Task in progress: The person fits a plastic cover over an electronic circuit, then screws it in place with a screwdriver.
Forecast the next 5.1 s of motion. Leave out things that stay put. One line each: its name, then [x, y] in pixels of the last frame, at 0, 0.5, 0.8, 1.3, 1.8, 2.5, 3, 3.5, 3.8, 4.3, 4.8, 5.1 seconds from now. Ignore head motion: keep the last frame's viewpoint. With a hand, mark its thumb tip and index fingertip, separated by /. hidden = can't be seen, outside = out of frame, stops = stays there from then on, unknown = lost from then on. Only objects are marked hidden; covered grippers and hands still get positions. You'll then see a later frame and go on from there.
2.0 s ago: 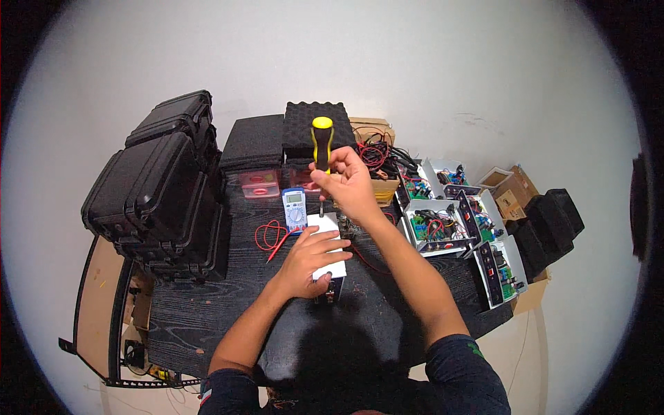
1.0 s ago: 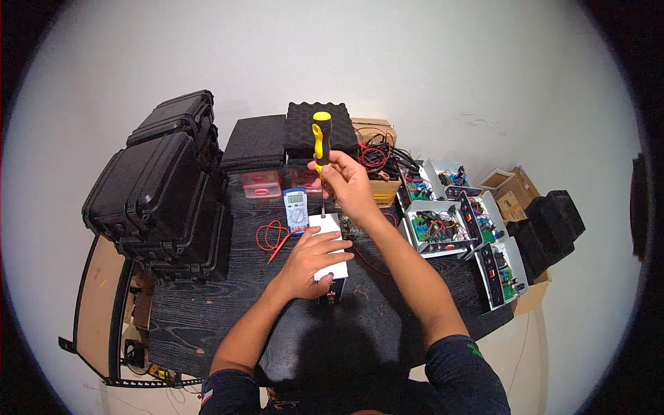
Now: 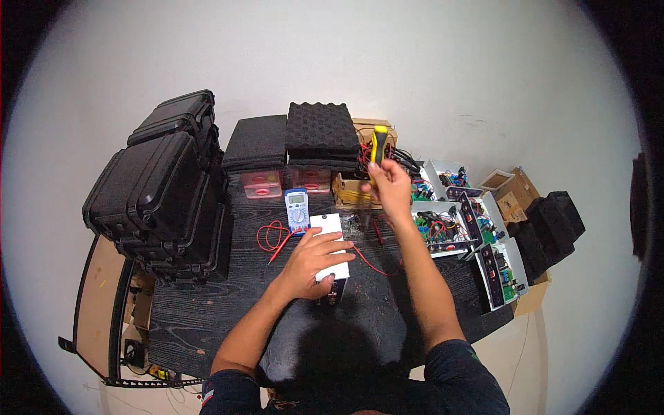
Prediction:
yellow and black screwdriver: [376, 163] [377, 230] [373, 225] [381, 231] stops
white electronics enclosure: [330, 256] [330, 257] [330, 257] [357, 256] [317, 277] [315, 283] [318, 260] [328, 258] [331, 259] [335, 258] stops
left hand: [328, 277]/[352, 256] [334, 277]/[351, 255] [337, 277]/[343, 234] [347, 295]/[341, 228] [318, 305]/[329, 246] [312, 311]/[319, 249] [275, 290]/[312, 248] [323, 292]/[347, 259] [327, 292]/[348, 260] [342, 299]/[355, 262] [338, 303]/[364, 266] [342, 300]/[359, 268]
right hand: [370, 164]/[371, 167] [368, 230]/[378, 224] [368, 225]/[376, 219] [396, 257]/[378, 240] [359, 264]/[359, 250] [322, 316]/[302, 264] [332, 298]/[327, 226] [331, 302]/[344, 227] [350, 249]/[341, 214] [342, 223]/[342, 223] [346, 213]/[343, 209] [363, 227]/[362, 221]

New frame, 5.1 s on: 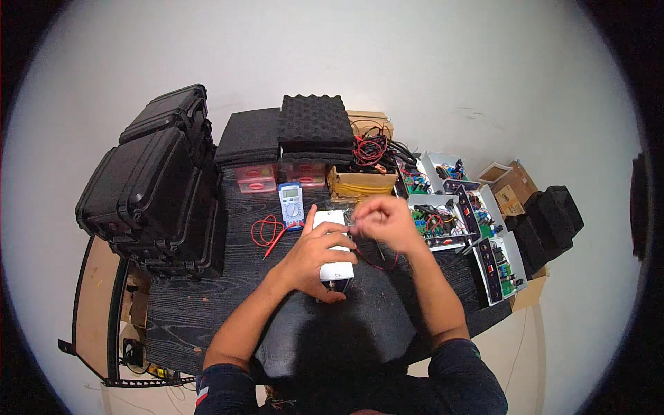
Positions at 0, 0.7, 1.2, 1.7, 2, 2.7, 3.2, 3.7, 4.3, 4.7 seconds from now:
small black screw: [352, 227] [334, 273] [335, 272] [338, 271] [339, 273] [348, 271] stops
left hand: [337, 296]/[354, 264] [343, 292]/[351, 264] [344, 290]/[355, 262] [347, 290]/[355, 262] [348, 289]/[357, 261] [352, 290]/[360, 261] stops
right hand: [358, 222]/[357, 216] [343, 279]/[340, 273] [346, 279]/[341, 272] [349, 279]/[347, 271] [350, 279]/[348, 272] [353, 279]/[357, 269] [360, 279]/[357, 274] [361, 279]/[357, 271] stops

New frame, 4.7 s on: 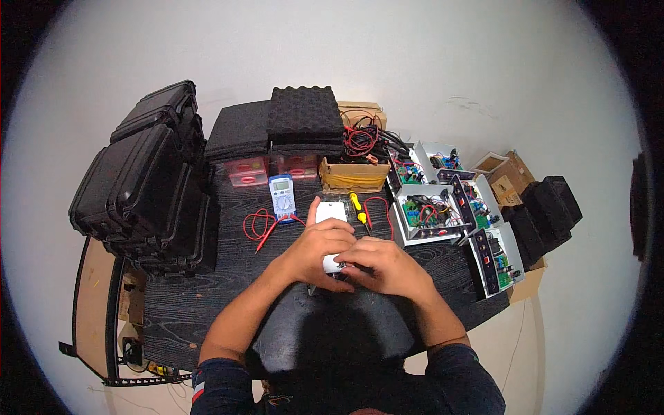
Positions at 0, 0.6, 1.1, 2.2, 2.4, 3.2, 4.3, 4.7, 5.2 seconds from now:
yellow and black screwdriver: [362, 217] [362, 217] [362, 217] [362, 217] [362, 217] [362, 217] [362, 217] [363, 213] [385, 165]
small black screw: hidden hidden hidden hidden [338, 184] [325, 202] stops
left hand: [346, 286]/[352, 256] [347, 286]/[348, 258] [341, 285]/[349, 255] [311, 179]/[343, 204] [310, 178]/[340, 206] [309, 176]/[342, 200] [327, 198]/[343, 206] stops
right hand: [347, 273]/[343, 262] [343, 275]/[346, 263] [332, 240]/[345, 234] [342, 201]/[346, 197] [336, 188]/[340, 183] [331, 206]/[333, 200] [356, 183]/[361, 180] [363, 218]/[369, 210] [374, 175]/[376, 164]

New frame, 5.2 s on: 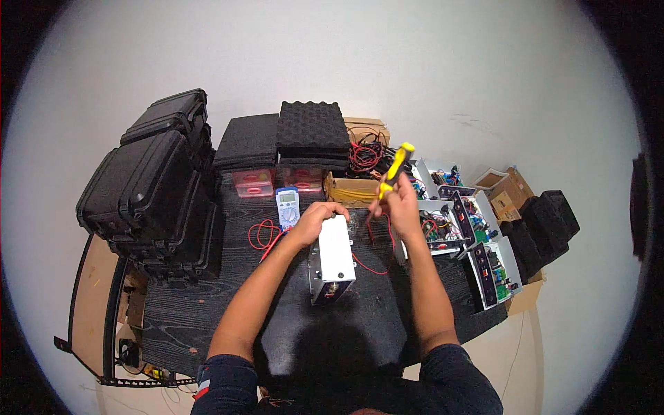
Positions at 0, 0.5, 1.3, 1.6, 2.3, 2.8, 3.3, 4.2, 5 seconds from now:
yellow and black screwdriver: [389, 181] [366, 169] [363, 165] [360, 165] [358, 164] [362, 164] stops
left hand: [331, 214]/[345, 220] [333, 212]/[347, 221] [333, 206]/[348, 221] [334, 205]/[349, 221] [338, 207]/[350, 220] [356, 280]/[365, 261] stops
right hand: [377, 191]/[379, 180] [358, 179]/[358, 156] [352, 173]/[356, 156] [353, 171]/[356, 157] stops

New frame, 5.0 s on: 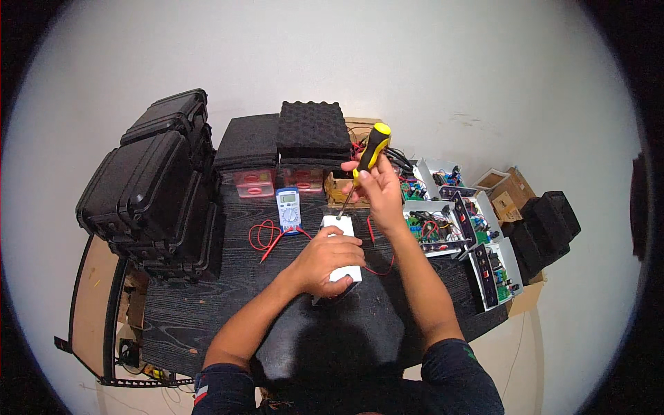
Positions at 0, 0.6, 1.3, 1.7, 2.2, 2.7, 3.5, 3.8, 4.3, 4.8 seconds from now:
yellow and black screwdriver: [363, 167] [396, 168] [401, 239] [398, 244] [405, 246] [400, 241] [405, 243] [392, 243] stops
right hand: [355, 174]/[361, 159] [398, 163]/[394, 153] [405, 243]/[399, 217] [392, 251]/[385, 224] [389, 254]/[387, 226] [401, 252]/[397, 218] [383, 256]/[394, 218] [386, 254]/[389, 221] [380, 249]/[381, 221] [382, 250]/[394, 217]

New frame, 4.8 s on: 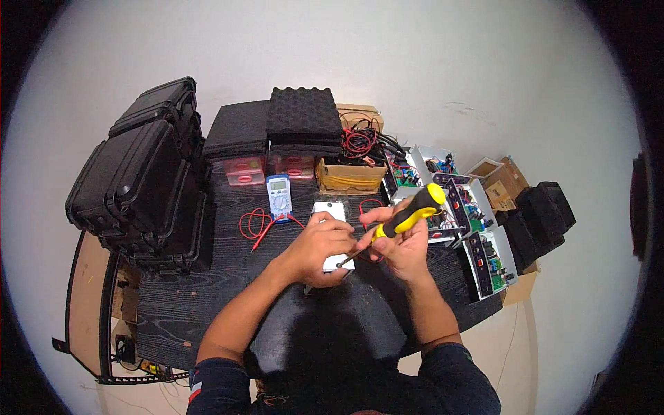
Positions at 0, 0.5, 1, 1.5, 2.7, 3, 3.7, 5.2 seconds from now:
yellow and black screwdriver: [389, 228] [391, 229] [389, 231] [397, 211] [360, 218] stops
white electronics enclosure: [331, 246] [331, 245] [332, 246] [331, 246] [310, 249] [299, 248] [306, 268] [422, 282]
left hand: [343, 268]/[356, 250] [340, 274]/[354, 255] [342, 272]/[355, 253] [338, 268]/[353, 254] [317, 265]/[323, 217] [299, 267]/[292, 211] [276, 283]/[261, 239] [396, 316]/[397, 267]
right hand: [375, 238]/[387, 204] [382, 237]/[381, 218] [382, 240]/[375, 216] [403, 213]/[391, 196] [352, 224]/[357, 216] [321, 277]/[322, 257] [332, 291]/[332, 261] [444, 298]/[448, 280]

